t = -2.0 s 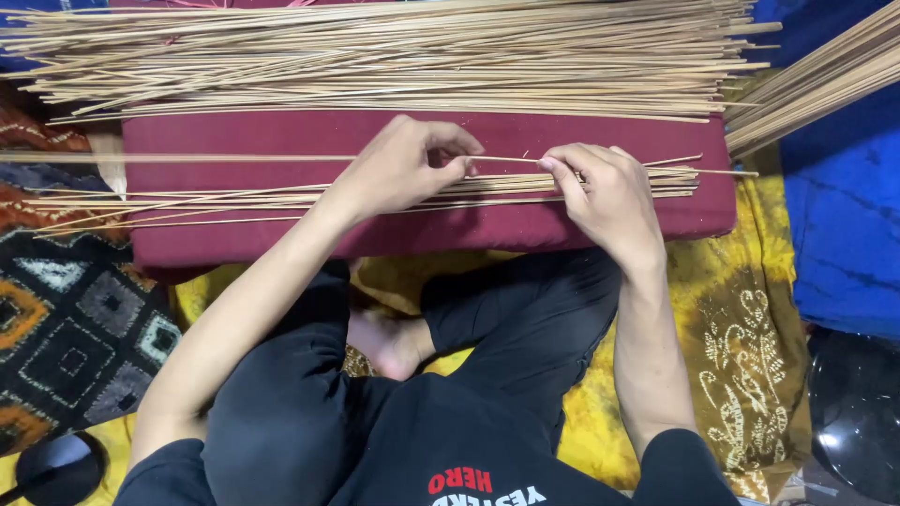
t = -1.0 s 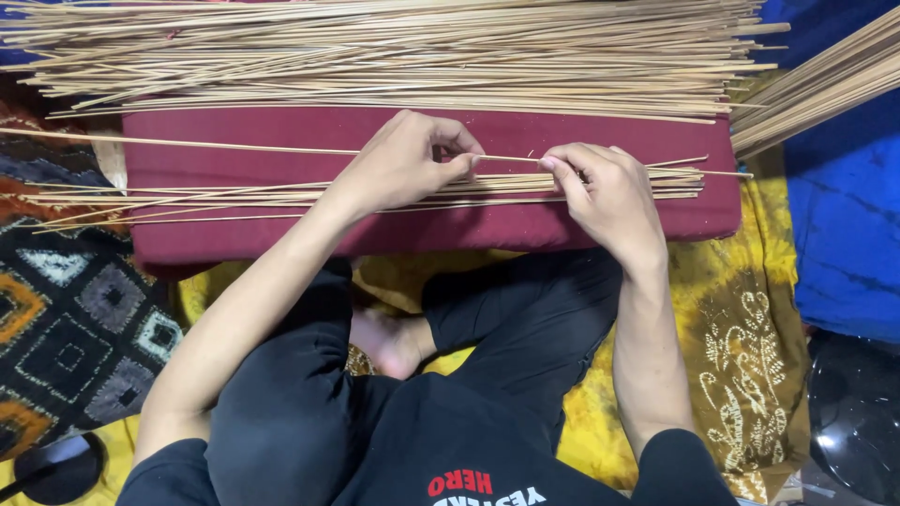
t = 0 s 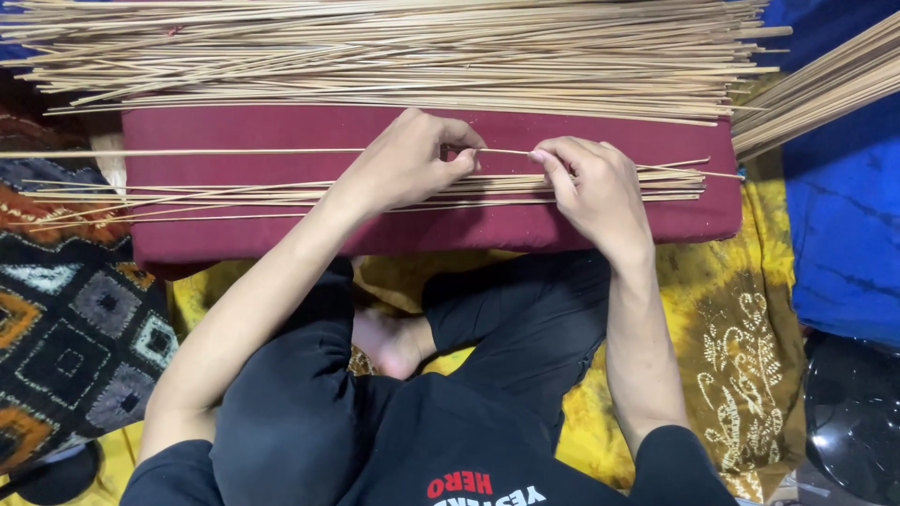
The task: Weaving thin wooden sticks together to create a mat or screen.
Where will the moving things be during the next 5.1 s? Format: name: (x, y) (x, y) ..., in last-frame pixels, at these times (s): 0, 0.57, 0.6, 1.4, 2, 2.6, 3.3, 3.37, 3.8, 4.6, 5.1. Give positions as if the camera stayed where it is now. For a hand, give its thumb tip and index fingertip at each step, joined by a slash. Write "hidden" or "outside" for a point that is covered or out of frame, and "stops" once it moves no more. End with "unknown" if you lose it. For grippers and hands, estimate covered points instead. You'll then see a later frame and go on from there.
long thin wooden stick: (363, 150) (354, 144) (354, 148) (366, 171) (363, 166) (404, 168) (389, 164) (391, 166) (388, 157) (459, 146) (548, 179)
left hand: (471, 158)/(479, 161) (483, 165)/(484, 162) (483, 167)/(492, 164) (471, 161)/(484, 179) (477, 170)/(473, 176) (488, 172)/(490, 189) (481, 174)/(479, 195) (483, 175)/(482, 194) (485, 169)/(485, 189) (461, 148)/(468, 158) (473, 173)/(473, 185)
right hand: (540, 155)/(534, 162) (525, 161)/(516, 168) (524, 162)/(515, 168) (548, 156)/(546, 156) (539, 152)/(538, 152) (530, 166)/(527, 167) (518, 174)/(509, 166) (519, 177)/(509, 170) (538, 170)/(528, 163) (556, 171)/(545, 164) (530, 182)/(518, 175)

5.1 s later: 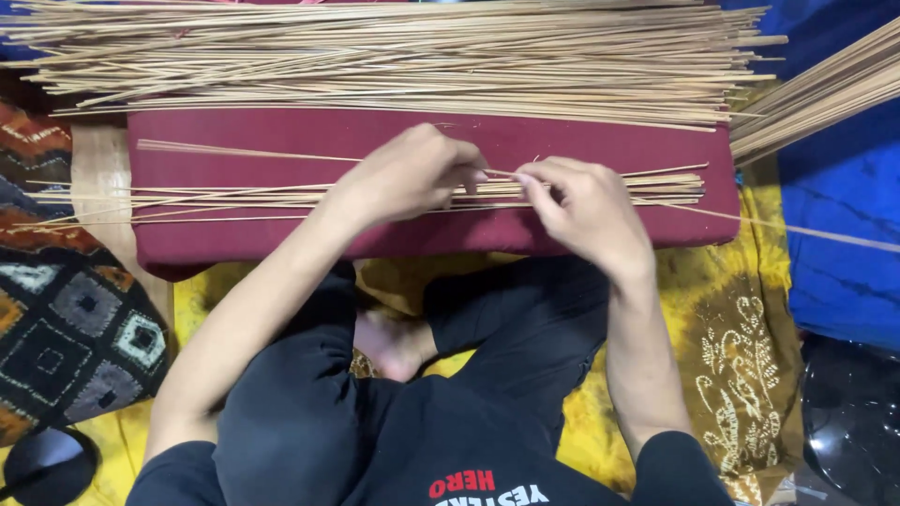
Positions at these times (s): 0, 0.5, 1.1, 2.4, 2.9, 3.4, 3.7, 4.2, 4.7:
long thin wooden stick: (546, 183) (574, 161) (586, 180) (580, 190) (577, 188) (584, 173) (579, 170) (584, 172) (589, 181)
left hand: (471, 177)/(471, 189) (446, 152)/(456, 165) (467, 171)/(471, 182) (454, 176)/(459, 197) (461, 175)/(462, 192) (461, 171)/(457, 194) (458, 170)/(453, 192) (465, 172)/(477, 189) (453, 159)/(456, 180)
right hand: (527, 186)/(515, 179) (568, 166)/(552, 164) (535, 181)/(518, 176) (521, 189)/(504, 179) (512, 184)/(496, 176) (511, 174)/(496, 161) (511, 173)/(498, 159) (504, 170)/(495, 163) (520, 173)/(511, 168)

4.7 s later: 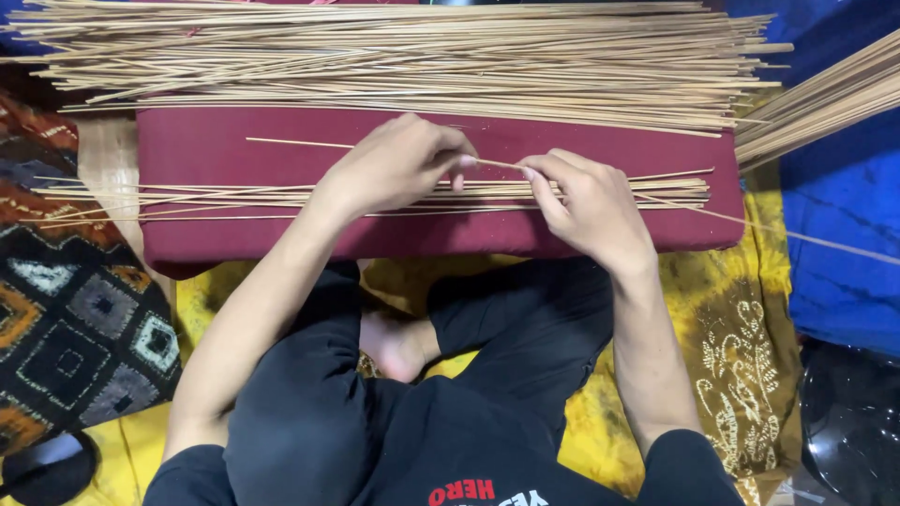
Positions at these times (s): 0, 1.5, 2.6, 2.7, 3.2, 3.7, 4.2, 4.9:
long thin wooden stick: (599, 184) (581, 162) (563, 165) (554, 168) (557, 159) (586, 167) (583, 165) (563, 163)
left hand: (464, 161)/(466, 181) (468, 161)/(449, 188) (454, 156)/(447, 176) (456, 158)/(452, 178) (457, 158)/(450, 176) (454, 161)/(449, 181) (448, 165)/(439, 189) (452, 163)/(455, 164)
right hand: (530, 176)/(521, 170) (497, 169)/(488, 159) (512, 172)/(499, 162) (501, 174)/(488, 166) (516, 172)/(503, 162) (504, 174)/(489, 166) (484, 176)/(477, 175) (522, 167)/(507, 156)

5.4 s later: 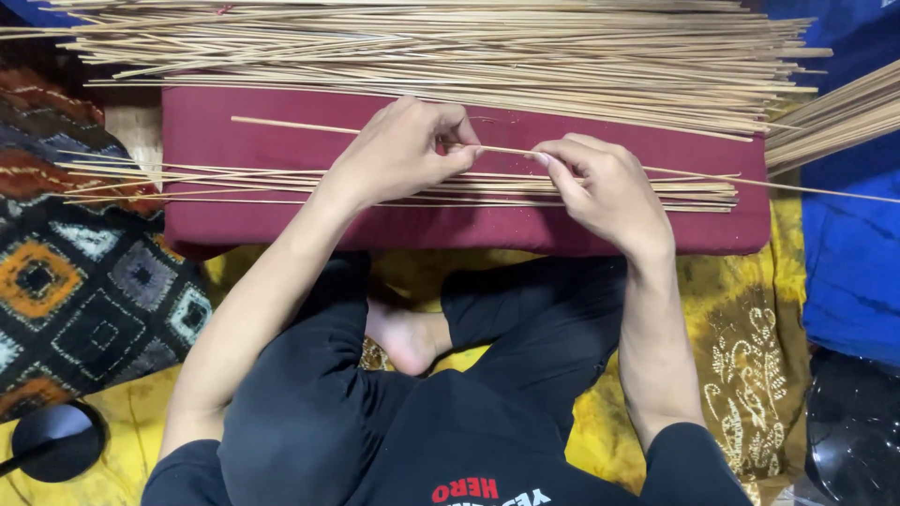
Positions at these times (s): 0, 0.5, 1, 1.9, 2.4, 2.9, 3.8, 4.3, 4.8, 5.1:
long thin wooden stick: (579, 159) (571, 163) (562, 156) (533, 156) (526, 159) (509, 149) (502, 146) (537, 155) (530, 150) (514, 149)
left hand: (468, 157)/(465, 157) (474, 157)/(469, 156) (473, 151)/(466, 152) (483, 156)/(480, 156) (484, 156)/(481, 155) (487, 153)/(498, 156) (502, 150)/(500, 153) (500, 146)/(510, 144) (488, 152)/(488, 168) (502, 144)/(510, 151)
right hand: (546, 162)/(531, 159) (538, 165)/(525, 162) (554, 165)/(539, 160) (549, 166)/(530, 165) (546, 169)/(524, 167) (557, 164)/(538, 159) (546, 157)/(528, 149) (540, 162)/(534, 155) (534, 157)/(523, 147) (540, 151)/(530, 130)

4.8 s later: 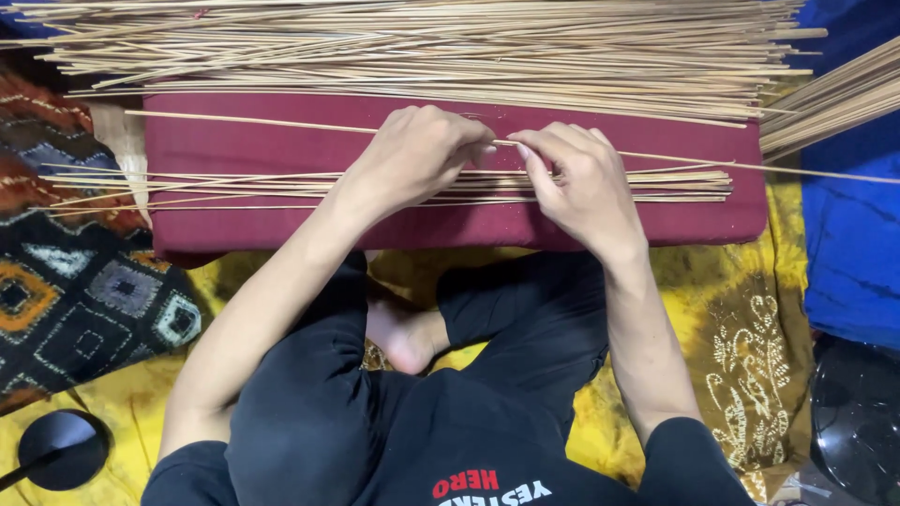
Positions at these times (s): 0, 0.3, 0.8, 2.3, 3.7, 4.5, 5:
long thin wooden stick: (517, 143) (501, 143) (487, 152) (522, 138) (533, 146) (533, 149) (544, 145)
left hand: (476, 147)/(477, 163) (490, 138)/(498, 145) (482, 160)/(492, 150) (459, 143)/(463, 167) (493, 154)/(493, 153) (484, 145)/(482, 166) (483, 129)/(483, 151)
right hand: (521, 151)/(511, 141) (527, 144)/(516, 123) (492, 124)/(484, 117) (516, 140)/(512, 137) (519, 145)/(509, 146) (523, 149)/(513, 148) (536, 143)/(528, 144)

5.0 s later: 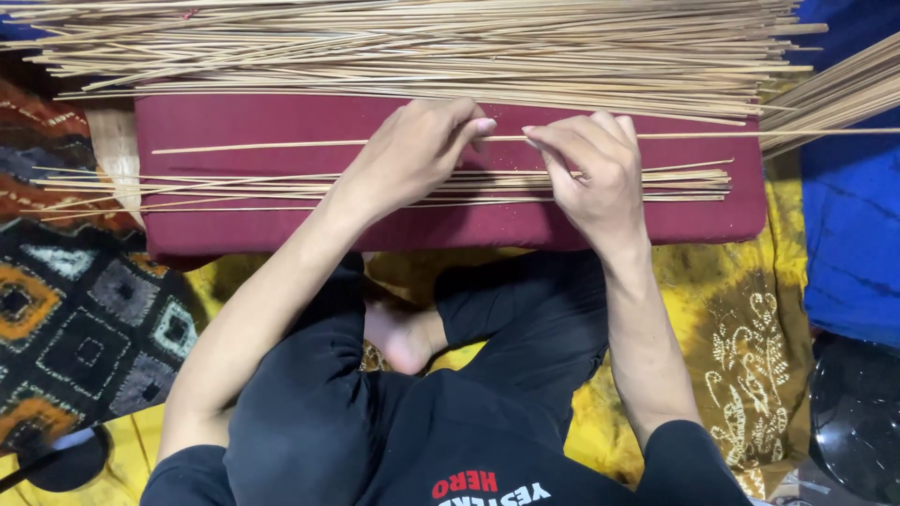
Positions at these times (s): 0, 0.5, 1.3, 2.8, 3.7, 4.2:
long thin wooden stick: (543, 138) (555, 134) (629, 155) (680, 169) (667, 148) (667, 141)
left hand: (481, 122)/(481, 144) (463, 132)/(469, 147) (446, 143)/(463, 154) (448, 150)/(435, 178) (419, 138)/(411, 162) (325, 56)/(352, 52)
right hand: (535, 135)/(527, 137) (550, 135)/(546, 129) (544, 147)/(541, 140) (515, 159)/(510, 153) (483, 148)/(475, 142) (466, 117)/(459, 117)

